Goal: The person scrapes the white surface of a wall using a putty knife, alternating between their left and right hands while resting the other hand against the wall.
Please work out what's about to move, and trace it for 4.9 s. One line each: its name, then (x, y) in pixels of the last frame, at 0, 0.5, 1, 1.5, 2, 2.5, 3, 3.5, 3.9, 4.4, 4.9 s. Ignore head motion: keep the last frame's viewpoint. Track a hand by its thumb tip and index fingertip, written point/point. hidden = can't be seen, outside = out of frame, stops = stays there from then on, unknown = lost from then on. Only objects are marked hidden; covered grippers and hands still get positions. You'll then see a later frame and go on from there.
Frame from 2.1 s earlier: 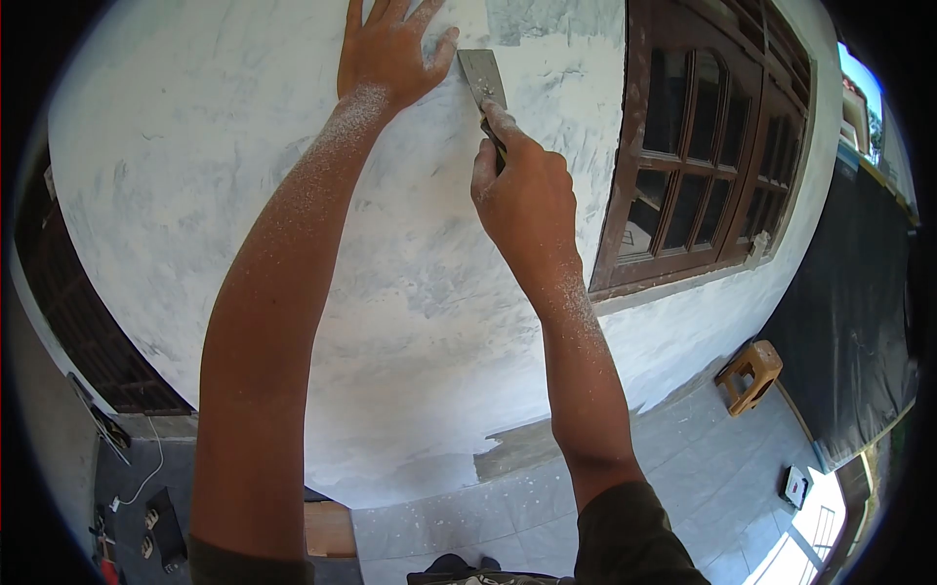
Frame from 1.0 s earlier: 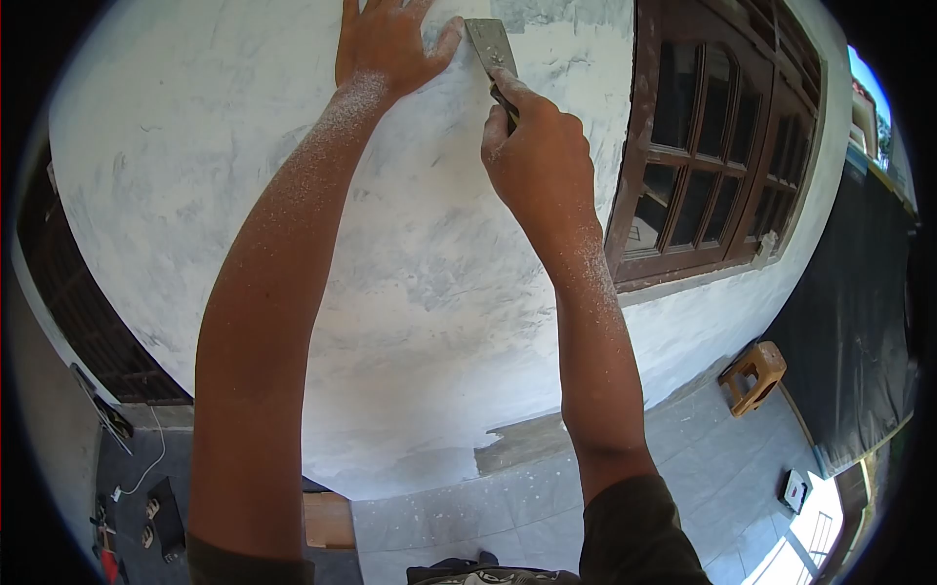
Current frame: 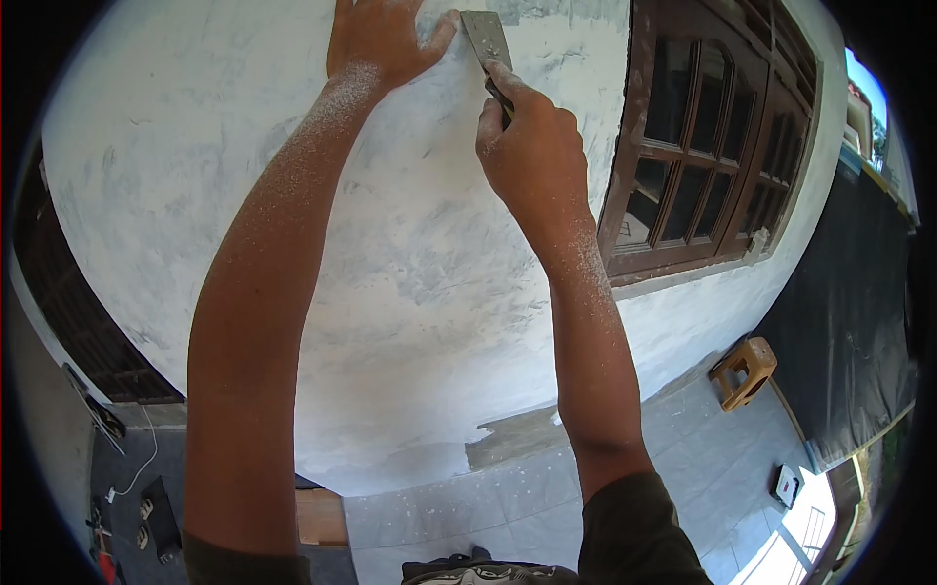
right hand: (500, 110)/(495, 82) (494, 122)/(494, 89) (502, 115)/(498, 84) (498, 105)/(495, 76) (501, 118)/(499, 85) (497, 103)/(494, 74) (497, 124)/(495, 91) (498, 119)/(494, 86) (496, 130)/(492, 99) (495, 106)/(494, 74) (493, 113)/(490, 78)

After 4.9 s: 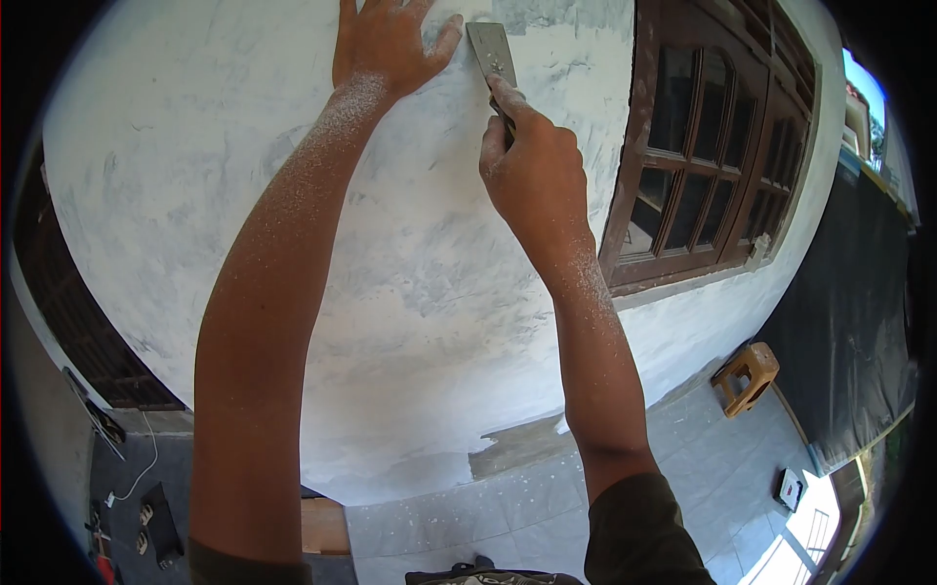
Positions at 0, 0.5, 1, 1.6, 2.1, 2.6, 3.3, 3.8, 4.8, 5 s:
metal putty knife with black and yellow handle: (496, 66) (495, 68) (493, 51) (496, 76) (494, 51) (497, 86) (500, 74) (498, 46) (495, 44) (498, 56)
right hand: (501, 124)/(497, 88) (502, 131)/(498, 97) (498, 113)/(498, 78) (500, 128)/(502, 95) (498, 111)/(500, 81) (500, 134)/(498, 103) (503, 124)/(503, 92) (505, 107)/(504, 76) (505, 100)/(503, 69) (505, 117)/(503, 87)

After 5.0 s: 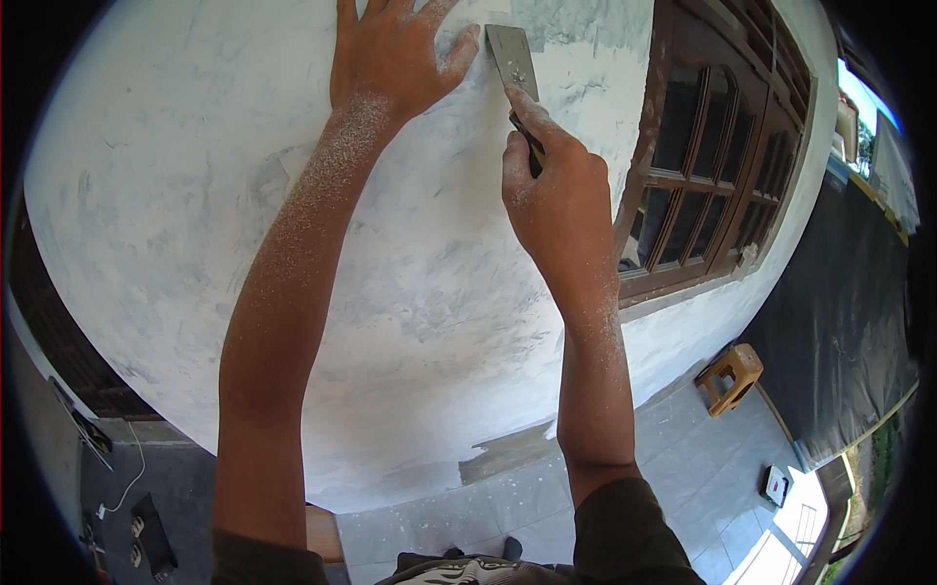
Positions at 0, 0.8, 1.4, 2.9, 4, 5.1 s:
right hand: (521, 146)/(519, 111) (526, 140)/(522, 101) (520, 134)/(518, 94) (521, 132)/(517, 95) (528, 132)/(524, 92) (518, 134)/(516, 93)

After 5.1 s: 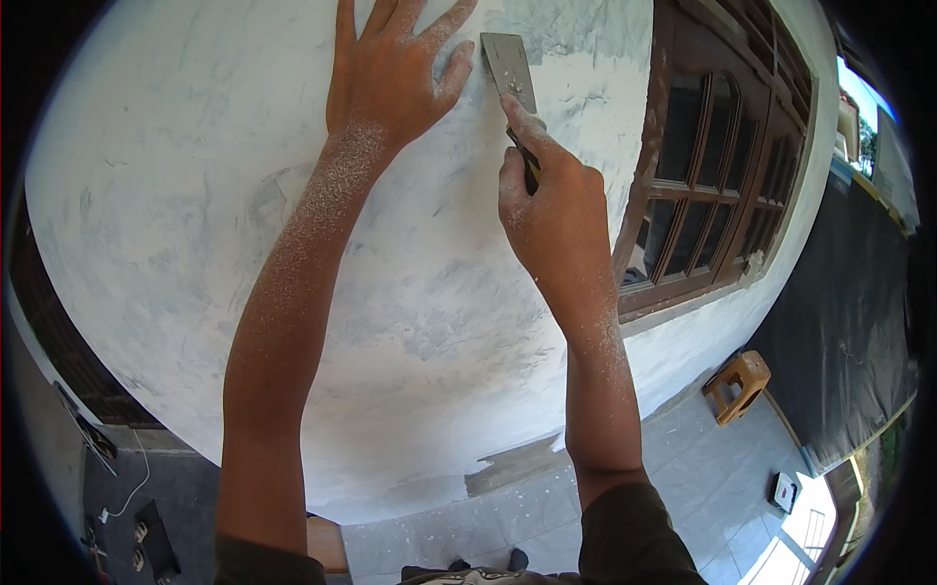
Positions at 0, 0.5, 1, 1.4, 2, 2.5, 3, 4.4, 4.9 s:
metal putty knife with black and yellow handle: (512, 85) (514, 72) (517, 62) (517, 47) (510, 55) (513, 85) (516, 39) (513, 58) (511, 60)
right hand: (516, 151)/(513, 108) (520, 149)/(520, 108) (520, 133)/(519, 93) (522, 121)/(518, 78) (517, 128)/(513, 88) (518, 155)/(516, 115) (520, 109)/(516, 65) (519, 125)/(514, 86) (518, 131)/(514, 91)

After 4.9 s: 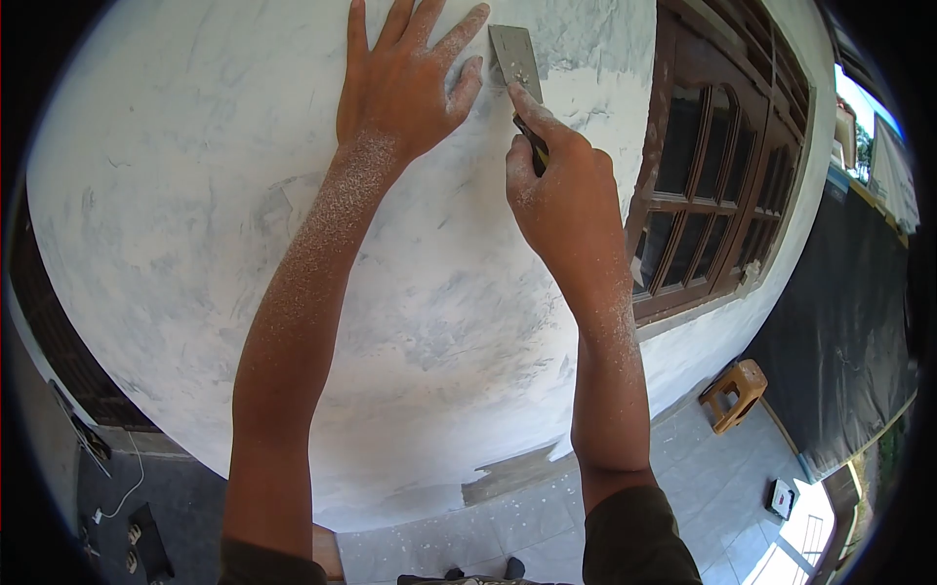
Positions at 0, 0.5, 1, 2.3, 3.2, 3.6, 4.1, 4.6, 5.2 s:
metal putty knife with black and yellow handle: (518, 75) (521, 66) (521, 73) (522, 78) (524, 97) (521, 80) (524, 39) (526, 78) (521, 82)
right hand: (524, 145)/(520, 105) (523, 140)/(519, 95) (524, 144)/(520, 100) (527, 140)/(522, 100) (523, 167)/(520, 127) (523, 148)/(518, 107) (531, 108)/(522, 72) (530, 146)/(525, 103) (531, 153)/(520, 107)

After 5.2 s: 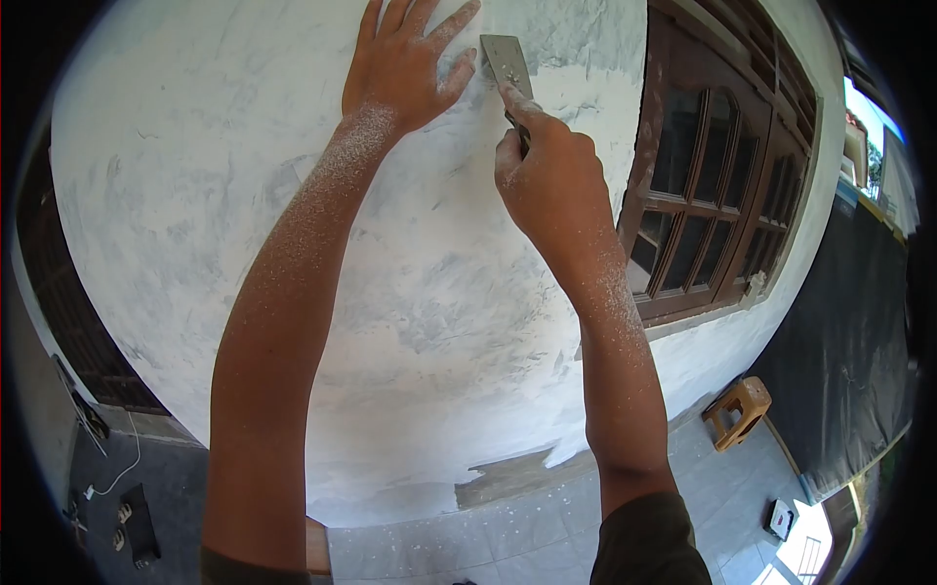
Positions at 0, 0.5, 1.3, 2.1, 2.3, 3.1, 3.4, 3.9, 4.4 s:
metal putty knife with black and yellow handle: (509, 76) (511, 27) (513, 53) (514, 74) (517, 54) (516, 83) (514, 26) (516, 71) (517, 82)
right hand: (518, 139)/(510, 100) (510, 83)/(509, 50) (511, 112)/(510, 76) (515, 129)/(511, 88) (520, 112)/(520, 76) (514, 137)/(513, 100) (516, 76)/(516, 42) (516, 124)/(527, 88) (523, 131)/(521, 107)

